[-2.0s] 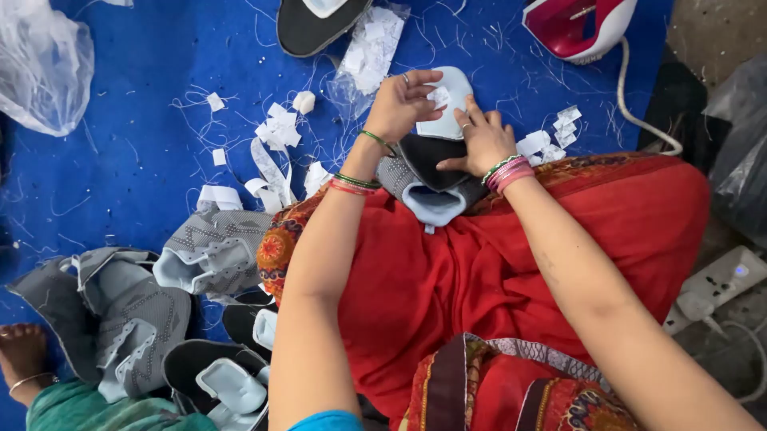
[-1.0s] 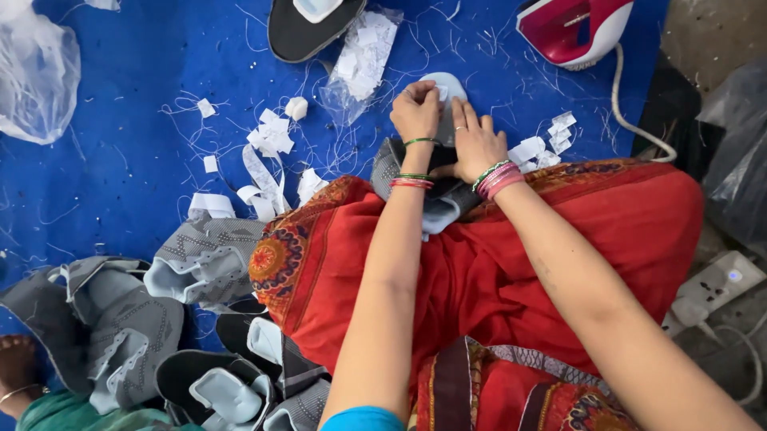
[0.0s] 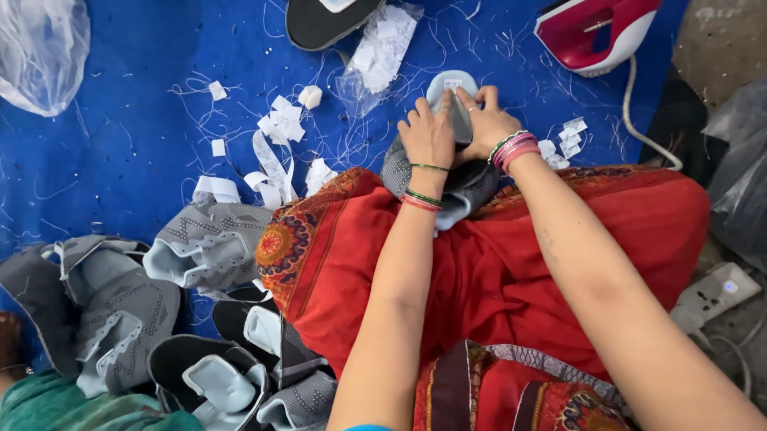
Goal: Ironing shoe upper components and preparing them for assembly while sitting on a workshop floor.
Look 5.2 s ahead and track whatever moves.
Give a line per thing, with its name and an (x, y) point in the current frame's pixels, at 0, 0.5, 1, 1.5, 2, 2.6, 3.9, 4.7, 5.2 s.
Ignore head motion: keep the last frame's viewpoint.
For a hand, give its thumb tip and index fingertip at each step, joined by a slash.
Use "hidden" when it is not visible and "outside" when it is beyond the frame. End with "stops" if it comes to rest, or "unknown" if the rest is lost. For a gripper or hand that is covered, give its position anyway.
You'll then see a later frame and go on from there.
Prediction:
pink and white electric iron: (596, 32) (604, 21) (516, 54) (530, 58) (522, 55) (530, 87) (589, 41) stops
grey shoe upper with pale blue tongue: (443, 165) (449, 160) (453, 159) (452, 153) stops
small white label: (453, 86) (454, 82) (462, 81) hidden hidden hidden (467, 84) (476, 75) (474, 73)
left hand: (437, 116)/(444, 90) (441, 115)/(447, 86) (449, 115)/(456, 83) (500, 160)/(473, 120) (501, 157)/(474, 117) (499, 156)/(472, 117) (468, 80)/(452, 77) (468, 78)/(463, 71) (461, 97)/(465, 69)
right hand: (457, 161)/(460, 87) (594, 55)/(655, 46) (490, 61)/(533, 29) (479, 76)/(509, 50) (476, 74)/(507, 42) (489, 110)/(521, 80) (495, 111)/(487, 83) (491, 129)/(481, 79) (490, 127)/(478, 78)

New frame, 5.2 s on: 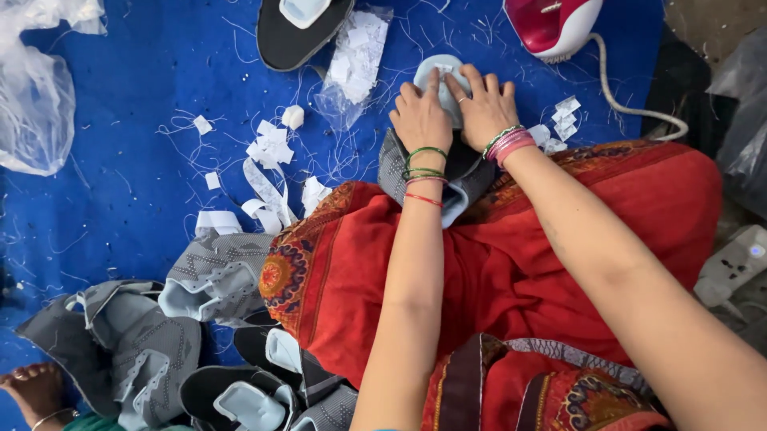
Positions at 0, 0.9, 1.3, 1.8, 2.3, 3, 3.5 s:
pink and white electric iron: (552, 24) (548, 15) (484, 57) (483, 43) (472, 74) (473, 78) (468, 63)
left hand: (434, 97)/(433, 69) (434, 112)/(431, 76) (434, 109)/(432, 77) (479, 140)/(433, 104) (483, 146)/(446, 104) (478, 140)/(450, 110) (493, 142)/(454, 121)
right hand: (469, 122)/(448, 76) (541, 28)/(582, 7) (453, 74)/(482, 33) (447, 56)/(479, 21) (450, 28)/(467, 14) (466, 76)/(475, 23) outside

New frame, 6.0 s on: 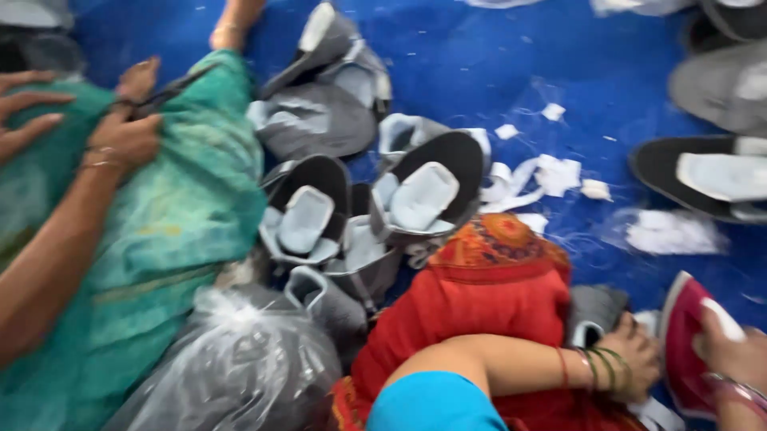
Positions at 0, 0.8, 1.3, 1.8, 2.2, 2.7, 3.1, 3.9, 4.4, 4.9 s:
pink and white electric iron: (701, 345) (738, 356) (741, 352) (739, 360) (762, 382) (764, 370) (742, 359) (751, 368) outside outside
grey shoe upper with pale blue tongue: (605, 326) (612, 331) (618, 342) (602, 341) (605, 344) (595, 345) (596, 349) (600, 340) (603, 342) (609, 348)
left hand: (642, 396)/(649, 367) (660, 406)/(667, 366) (646, 400)/(671, 363) (636, 394)/(654, 357) (635, 399)/(655, 361) (616, 395)/(636, 359) (612, 396)/(634, 357) (622, 395)/(640, 358) (623, 398)/(641, 359) (624, 404)/(646, 365)
right hand: (705, 308)/(738, 332) (720, 315)/(736, 341) (705, 315)/(729, 332) (690, 324)/(713, 341) (685, 327)/(709, 345) (684, 324)/(704, 335) (674, 326)/(704, 346) (676, 342)/(724, 361) (689, 344)/(737, 363) outside

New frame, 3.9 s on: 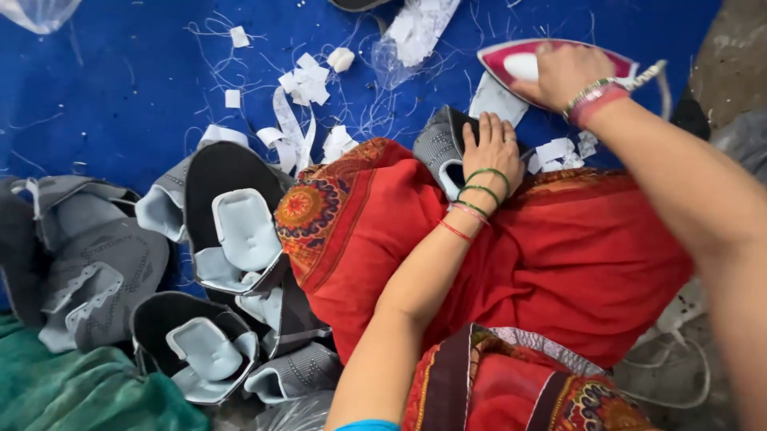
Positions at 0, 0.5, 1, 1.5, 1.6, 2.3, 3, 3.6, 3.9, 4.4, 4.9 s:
pink and white electric iron: (554, 72) (587, 41) outside (654, 4) (653, 2) (701, 1) stops
grey shoe upper with pale blue tongue: (470, 139) (473, 137) (479, 140) (472, 135) (471, 131) (472, 137) (498, 96) hidden hidden hidden hidden
grey shoe upper with pale blue tongue: (228, 218) (228, 218) (228, 218) (228, 218) (228, 218) (228, 218) (228, 218) (228, 218) (228, 218) (226, 159) (552, 106)
left hand: (517, 160)/(503, 119) (520, 161)/(505, 120) (522, 167)/(510, 122) (520, 157)/(504, 115) (521, 155)/(505, 113) (518, 155)/(508, 118) (410, 144)/(418, 125) (354, 110)/(360, 96) (307, 125)/(306, 105) (245, 184)/(240, 184) (451, 75)/(488, 61)
right hand: (512, 80)/(551, 54) (521, 70)/(560, 45) outside (644, 24)/(685, 11) (639, 29)/(672, 18) (512, 65)/(516, 62) (554, 97)/(551, 67) outside (673, 83)/(647, 80) (586, 123)/(574, 120) (575, 129)/(626, 83)

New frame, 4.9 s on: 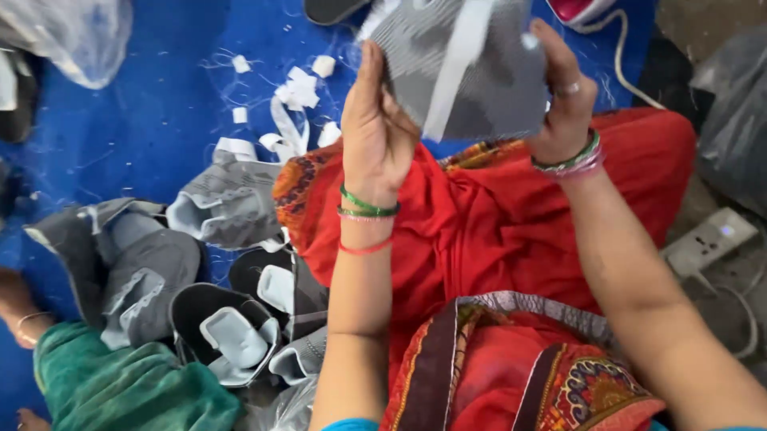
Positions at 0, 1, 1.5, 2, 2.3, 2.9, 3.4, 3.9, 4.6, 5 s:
pink and white electric iron: (581, 10) (581, 10) (581, 10) (581, 10) (581, 10) (581, 10) (581, 10) (581, 10) (581, 10) (533, 38)
grey shoe upper with pale blue tongue: (461, 66) (475, 131) (441, 127) (446, 136) (445, 130) (439, 144) stops
small white label: hidden hidden (575, 100) (571, 83) (504, 72) (457, 80) (476, 74) (456, 79) (465, 82) (462, 81)
left hand: (364, 54)/(393, 36) (468, 84)/(456, 86) (456, 132)/(443, 99) (463, 141)/(455, 111) (461, 124)/(455, 114) (467, 114)/(455, 81) (458, 116)/(454, 85) (460, 119)/(456, 76) (465, 119)/(462, 81) (465, 120)/(461, 81)
right hand: (504, 87)/(540, 36) (528, 85)/(522, 75) (503, 130)/(496, 122) (580, 84)/(576, 82) (516, 69)/(515, 66) (469, 74)/(469, 72) (489, 69)/(487, 67) (468, 70)/(465, 70) (623, 55)/(652, 33) (525, 60)/(549, 26)

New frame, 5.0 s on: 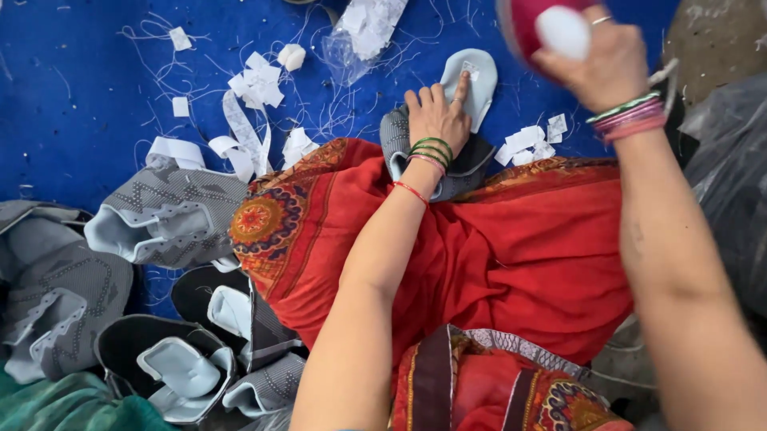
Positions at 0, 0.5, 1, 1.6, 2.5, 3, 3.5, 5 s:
pink and white electric iron: (557, 34) (525, 60) (517, 73) (533, 72) (537, 78) (516, 43) hidden outside
grey shoe upper with pale blue tongue: (441, 136) (428, 131) (436, 135) (442, 134) (440, 129) (438, 128) (437, 132) (480, 95)
left hand: (465, 114)/(466, 69) (483, 154)/(456, 104) (483, 171)/(463, 110) (477, 169)/(463, 123) (476, 171)/(464, 127) (473, 169)/(462, 125) (474, 177)/(459, 123) (423, 219)/(429, 186)
right hand: (545, 58)/(576, 23) (477, 84)/(509, 46) (472, 82)/(508, 54) (491, 88)/(521, 59) (490, 95)/(521, 59) (467, 63)/(504, 26) unknown

